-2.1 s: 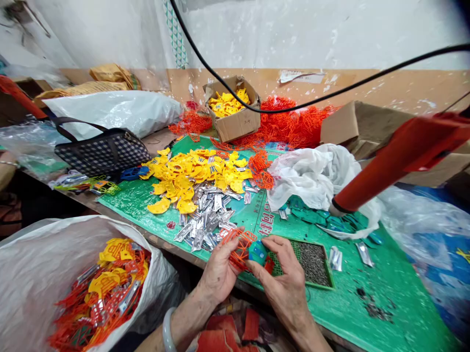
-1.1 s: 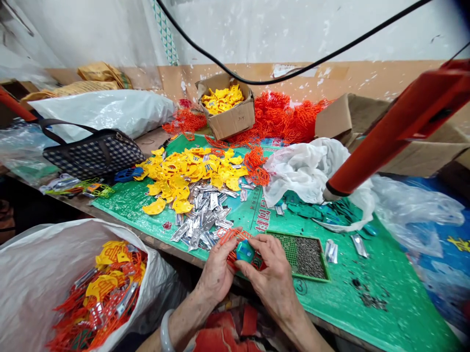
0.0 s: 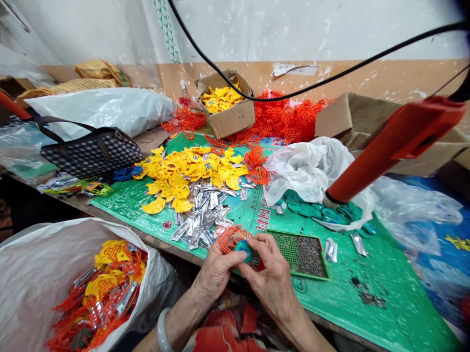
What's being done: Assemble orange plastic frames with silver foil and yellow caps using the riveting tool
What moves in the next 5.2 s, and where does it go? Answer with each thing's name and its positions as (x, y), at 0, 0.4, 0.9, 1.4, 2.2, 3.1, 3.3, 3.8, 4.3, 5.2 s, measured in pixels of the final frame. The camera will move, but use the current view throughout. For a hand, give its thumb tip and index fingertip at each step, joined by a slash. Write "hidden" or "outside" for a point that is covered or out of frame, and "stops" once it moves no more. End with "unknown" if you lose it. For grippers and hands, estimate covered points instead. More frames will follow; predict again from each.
orange plastic lattice frame: (235, 242) (235, 244) (235, 248) (238, 258) (252, 277) stops
small teal plastic cap: (243, 250) (243, 253) (240, 251) (238, 257) (254, 276) (259, 274) stops
orange corded electric driver: (389, 149) (389, 149) (389, 149) (389, 149) (345, 196) (344, 210) (351, 211) (401, 245) (381, 251) (371, 255)
left hand: (244, 251)/(241, 228) (247, 256)/(240, 230) (243, 252)/(236, 230) (242, 257)/(238, 232) (258, 278)/(258, 253) (263, 275)/(261, 251) (262, 273)/(261, 252) (264, 279)/(264, 259) (266, 277)/(264, 260) unknown

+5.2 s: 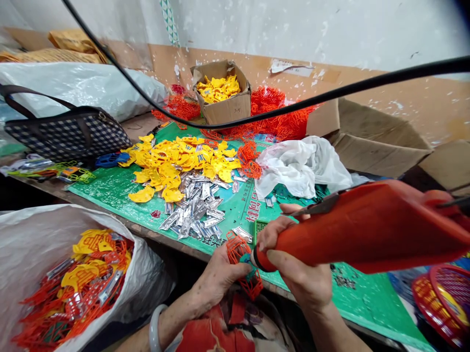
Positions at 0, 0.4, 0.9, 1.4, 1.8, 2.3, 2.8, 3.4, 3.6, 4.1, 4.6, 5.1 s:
orange corded electric driver: (352, 231) (365, 244) (351, 205) (343, 206) (342, 207) (340, 206) (396, 215) (391, 231) (388, 229) (391, 233) (388, 233) (386, 240)
right hand: (267, 249)/(277, 221) (269, 256)/(287, 215) (298, 212)/(306, 213) (295, 212)/(301, 214) (294, 214)/(301, 214) (293, 213)/(299, 215) (312, 224)/(330, 198) (302, 245)/(325, 202) (300, 244)/(323, 201) (302, 246)/(321, 201) (302, 247)/(323, 204) (294, 249)/(321, 210)

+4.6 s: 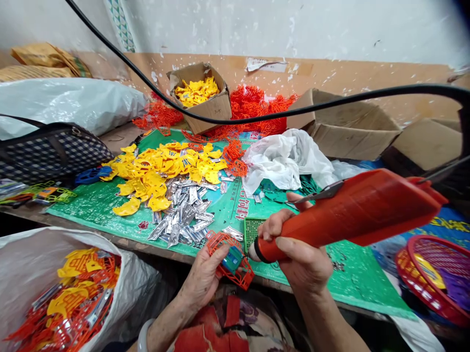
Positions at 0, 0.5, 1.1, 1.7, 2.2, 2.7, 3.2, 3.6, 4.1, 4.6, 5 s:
orange corded electric driver: (345, 215) (345, 222) (333, 226) (370, 207) (324, 196) (317, 196) (315, 196) (360, 195) (345, 217) (339, 216) (341, 216)
left hand: (231, 244)/(234, 243) (239, 256)/(234, 247) (237, 256)/(232, 246) (238, 261)/(234, 248) (239, 260)/(237, 250) (238, 258)/(236, 246) stops
right hand: (277, 239)/(294, 195) (271, 243)/(293, 201) (266, 248)/(284, 210) (291, 225)/(310, 194) (282, 208)/(287, 209) (278, 206)/(283, 207) (276, 207)/(281, 207) (295, 216)/(307, 192) (285, 249)/(291, 205) (278, 248)/(291, 201) (278, 249)/(290, 208)

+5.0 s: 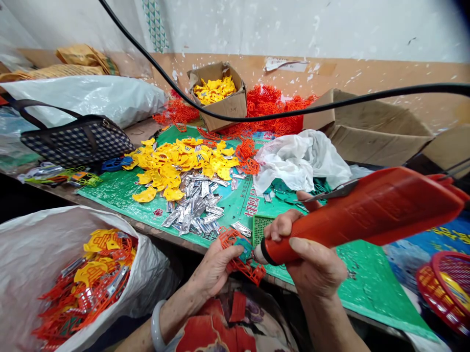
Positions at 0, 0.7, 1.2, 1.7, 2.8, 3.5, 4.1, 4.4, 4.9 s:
orange plastic lattice frame: (241, 255) (241, 252) (240, 244) (242, 243) (249, 223) (278, 228) (289, 226) (288, 225) (274, 199)
small teal plastic cap: (244, 249) (241, 239) (242, 236) (245, 239) hidden (276, 227) (277, 218) (278, 213) (279, 206)
orange corded electric driver: (358, 214) (344, 174) (370, 116) stops
left hand: (247, 247)/(245, 235) (235, 237)/(234, 233) (239, 235)/(237, 219) (242, 243)/(240, 223) (230, 218)/(245, 225) (240, 231)/(239, 236) (263, 233)/(273, 225) (261, 232)/(270, 234) (269, 216)/(263, 223)
right hand: (290, 241)/(304, 203) (290, 203)/(312, 188) (244, 251)/(260, 219) (247, 250)/(263, 225) (255, 234)/(249, 239) (246, 240)/(241, 241) (257, 255)/(254, 257) (255, 257)/(251, 253) (280, 248)/(275, 244)

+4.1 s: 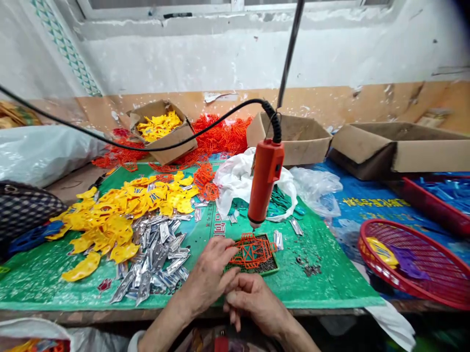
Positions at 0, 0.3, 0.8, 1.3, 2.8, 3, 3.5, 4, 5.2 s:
orange plastic lattice frame: (250, 251) (252, 247) (228, 229) (215, 251) (198, 300) (200, 309) (203, 317) (202, 343) outside
small teal plastic cap: (237, 246) (237, 241) (237, 233) (222, 244) (212, 278) (216, 287) (216, 292) (218, 311) (211, 342)
left hand: (232, 266)/(240, 253) (232, 264)/(240, 262) (231, 246)/(227, 256) (217, 255)/(221, 244) (203, 273)/(218, 279) (206, 283)/(221, 287) (207, 299)/(218, 301) (210, 328)/(226, 324) outside
right hand: (225, 299)/(226, 300) (224, 303)/(223, 296) (246, 280)/(244, 274) (235, 258)/(227, 250) (232, 290)/(217, 281) (232, 298)/(220, 288) (234, 305)/(225, 295) (234, 327)/(229, 312) outside/(220, 346)

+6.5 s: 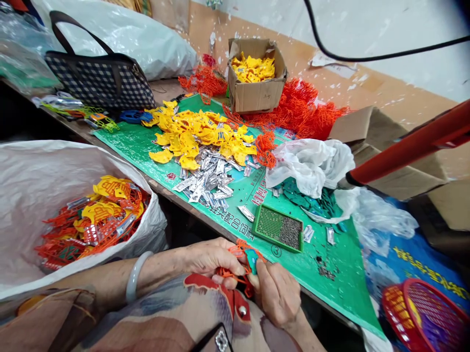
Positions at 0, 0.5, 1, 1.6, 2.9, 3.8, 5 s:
orange plastic lattice frame: (239, 266) (241, 264) (244, 251) (244, 241) (243, 228) (247, 225) (245, 213)
small teal plastic cap: (252, 259) (254, 257) (257, 246) (255, 241) (247, 224) (247, 227) hidden
left hand: (241, 277)/(254, 280) (242, 278)/(250, 277) (253, 259)/(260, 263) (249, 258)/(254, 264) (248, 233)/(244, 237) (246, 239)/(246, 240) (247, 225)/(242, 234)
right hand: (251, 276)/(253, 262) (256, 271)/(255, 258) (263, 262)/(259, 243) (260, 257)/(258, 237) (258, 240)/(258, 222) (252, 230)/(273, 208) unknown

